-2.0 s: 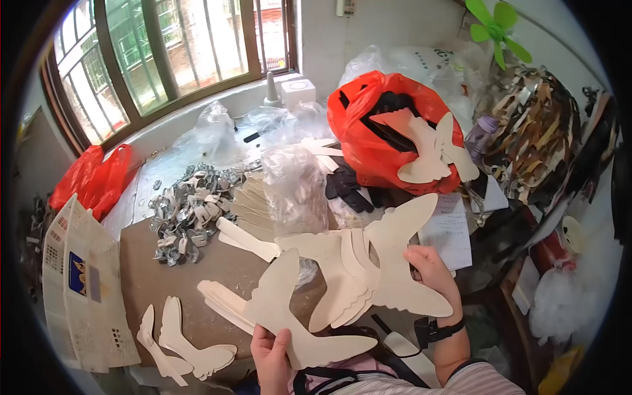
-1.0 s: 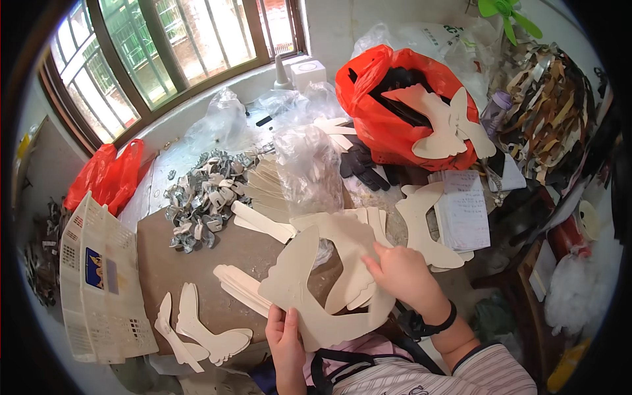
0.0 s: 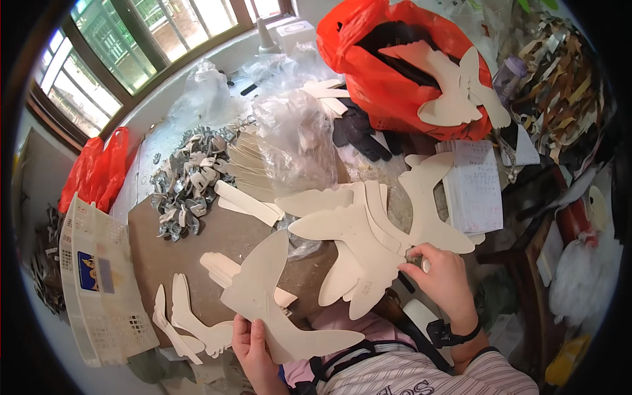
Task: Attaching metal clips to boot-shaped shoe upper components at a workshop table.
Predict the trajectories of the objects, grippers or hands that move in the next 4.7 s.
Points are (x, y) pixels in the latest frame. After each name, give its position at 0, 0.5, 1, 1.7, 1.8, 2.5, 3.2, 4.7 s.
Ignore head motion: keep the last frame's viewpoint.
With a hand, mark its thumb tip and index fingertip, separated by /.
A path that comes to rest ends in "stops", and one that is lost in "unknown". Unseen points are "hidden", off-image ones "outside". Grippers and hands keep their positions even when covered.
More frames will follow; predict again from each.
cream boot-shaped upper piece: (265, 308) (269, 311) (302, 288) (341, 243) (343, 243) (347, 245) (310, 293) (310, 293)
cream boot-shaped upper piece: (367, 247) (367, 247) (354, 249) hidden hidden hidden hidden hidden
cream boot-shaped upper piece: (450, 84) (450, 84) (450, 84) (451, 86) (455, 88) (505, 84) (339, 326) (234, 344)
cream-covered metal clip: (420, 262) (421, 261) (396, 268) hidden hidden hidden hidden hidden
left hand: (255, 321)/(253, 303) (265, 325)/(260, 305) (294, 309)/(290, 290) (339, 266)/(337, 250) (340, 268)/(338, 251) (344, 264)/(339, 242) (348, 347)/(353, 321) (241, 355)/(235, 340)
right hand: (406, 266)/(415, 262) (405, 259)/(411, 257) (375, 267)/(389, 268) (458, 114)/(472, 111) (465, 112)/(474, 109) (531, 97)/(528, 87) (325, 287)/(308, 274) (243, 275)/(238, 247)

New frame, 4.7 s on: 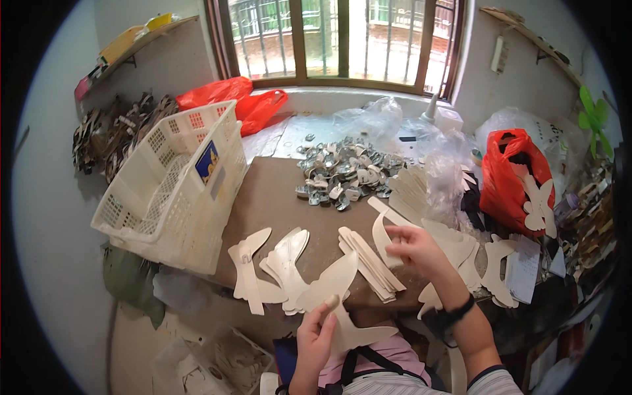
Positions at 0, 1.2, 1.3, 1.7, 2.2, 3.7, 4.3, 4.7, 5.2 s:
cream boot-shaped upper piece: (334, 304) (366, 329) (368, 326) (368, 326) (374, 327) (379, 326) (378, 327) (378, 337) (394, 340)
cream strap strip: (381, 237) (376, 355) (377, 355) (377, 354) (376, 343) (367, 350) (362, 356) (359, 361) (369, 359)
cream-covered metal clip: hidden (383, 331) (384, 331) (382, 332) (385, 340) (371, 353) (367, 357) (364, 360) (373, 362)
left hand: (333, 317)/(332, 303) (367, 339)/(363, 332) (369, 340)/(366, 332) (378, 345)/(370, 335) (373, 352)/(374, 343) (370, 355)/(363, 349) (373, 357)/(370, 347) (369, 365)/(361, 354) (367, 368)/(368, 357)
right hand: (389, 249)/(385, 231) (383, 333)/(386, 325) (385, 334)/(388, 326) (383, 333)/(386, 325) (379, 346)/(380, 338) (372, 354)/(378, 343) (368, 354)/(377, 344) (367, 360)/(373, 351) (374, 362)/(380, 350)

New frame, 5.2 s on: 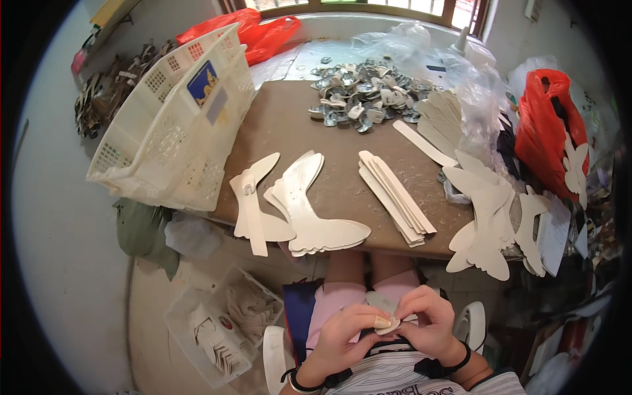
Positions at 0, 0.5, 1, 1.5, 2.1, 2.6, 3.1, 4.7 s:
cream boot-shaped upper piece: (383, 304) (383, 304) (383, 304) (383, 304) (421, 302) (394, 299) (385, 304) (380, 321)
cream strap strip: (385, 322) (385, 310) (418, 327) (454, 300) (416, 342) (393, 321) (386, 326) hidden
cream-covered metal clip: (389, 327) (390, 358) (415, 331) (465, 295) (441, 319) (408, 311) (403, 309) hidden
left hand: (381, 333)/(384, 320) (381, 351)/(392, 342) (407, 331)/(418, 315) (427, 303)/(428, 285) (398, 311)/(404, 299) (369, 323)/(369, 310) (368, 326)/(366, 312) (367, 342)/(360, 327)
right hand: (390, 326)/(399, 312) (399, 340)/(406, 342) (420, 325)/(431, 314) (469, 298)/(479, 290) (447, 327)/(457, 311) (405, 320)/(413, 312) (394, 321)/(401, 308) (374, 330)/(384, 315)

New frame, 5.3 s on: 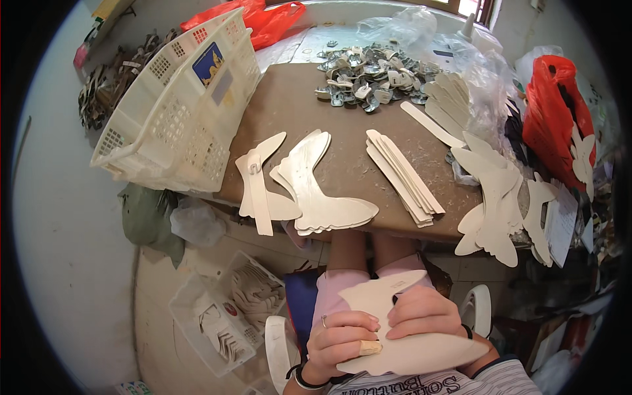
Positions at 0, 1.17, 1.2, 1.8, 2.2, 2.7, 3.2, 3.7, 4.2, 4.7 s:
cream boot-shaped upper piece: (387, 324) (353, 271) (308, 253) (249, 184) stops
cream strap strip: hidden (329, 287) (328, 287) (252, 197) stops
cream strap strip: hidden hidden hidden hidden hidden (393, 171) (389, 163) (390, 196) (396, 241) (392, 277)
cream-covered metal clip: hidden hidden hidden (365, 94) (363, 95) (387, 95) (396, 107) (428, 145) (401, 240) (413, 276)
left hand: (381, 350)/(375, 339) (307, 284)/(307, 274) (289, 263)/(292, 256) (348, 180)/(340, 166) (404, 168)/(386, 140) (401, 180)/(395, 143) (400, 170)/(384, 150) (383, 183)/(374, 166) (388, 237)/(388, 228) (386, 282)/(386, 267)
right hand: (400, 340)/(390, 329) (370, 302)/(369, 282) (374, 289)/(369, 265) (379, 114)/(372, 105) (374, 118)/(366, 112) (395, 106)/(386, 100) (400, 107)/(398, 102) (426, 147)/(422, 141) (413, 243)/(411, 222) (411, 281)/(415, 269)

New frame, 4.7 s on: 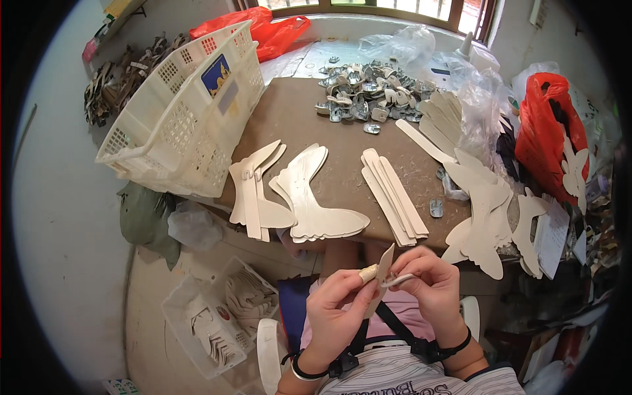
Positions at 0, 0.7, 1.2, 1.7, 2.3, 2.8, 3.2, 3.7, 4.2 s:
cream strap strip: (379, 281) (388, 269) (385, 273) (375, 299) (342, 307) (389, 287) (398, 282) (408, 272) (394, 277)
cream-covered metal clip: (399, 281) (395, 279) (387, 283) (385, 301) (392, 346) (367, 317) (361, 314) (368, 310) (372, 314)
left hand: (374, 286)/(373, 272) (371, 289)/(373, 274) (379, 295)/(374, 279) (374, 309)/(368, 302) (364, 338)/(363, 338) (358, 325)/(351, 301) (345, 310)/(355, 307) (356, 309)/(366, 300) (380, 322)/(378, 305)
right hand: (397, 285)/(400, 275) (394, 283)/(396, 274) (388, 282)/(390, 270) (383, 301)/(385, 296) (380, 340)/(390, 341) (378, 315)/(372, 311) (370, 315)/(378, 309) (373, 319)/(388, 301) (374, 314)/(385, 302)

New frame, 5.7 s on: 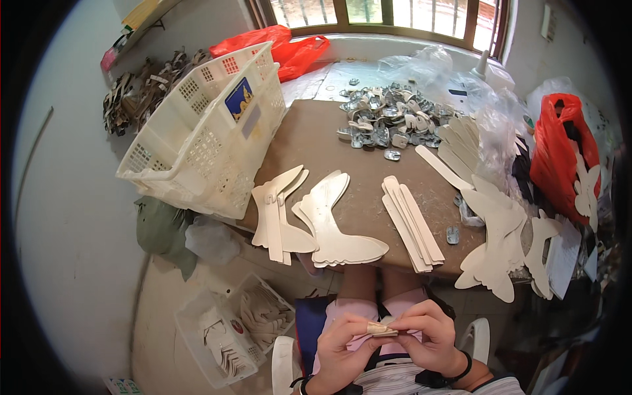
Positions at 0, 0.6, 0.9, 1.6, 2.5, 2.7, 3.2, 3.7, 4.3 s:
cream strap strip: (385, 328) (397, 312) (400, 316) (398, 320) (387, 322) (394, 328) (383, 334) (376, 333) (385, 327)
cream-covered metal clip: (385, 334) (411, 307) (415, 301) (410, 304) (387, 317) (400, 317) (389, 319) (379, 319) (390, 316)
stack of boot-shaped upper pieces: (328, 229) (328, 221) (346, 222) (345, 221) (342, 218) (350, 222) (346, 221) stops
left hand: (387, 339)/(382, 326) (331, 231)/(304, 213) (349, 231)/(324, 212) (349, 231)/(326, 213) (346, 232)/(323, 219) (355, 231)/(332, 213) (355, 230)/(334, 217) (318, 229)/(317, 220) (340, 258)/(320, 246)
right hand: (394, 336)/(395, 325) (410, 317)/(412, 306) (414, 315)/(415, 302) (411, 318)/(410, 306) (392, 329)/(389, 316) (401, 329)/(400, 317) (392, 331)/(391, 320) (383, 332)/(380, 320) (392, 327)/(389, 317)

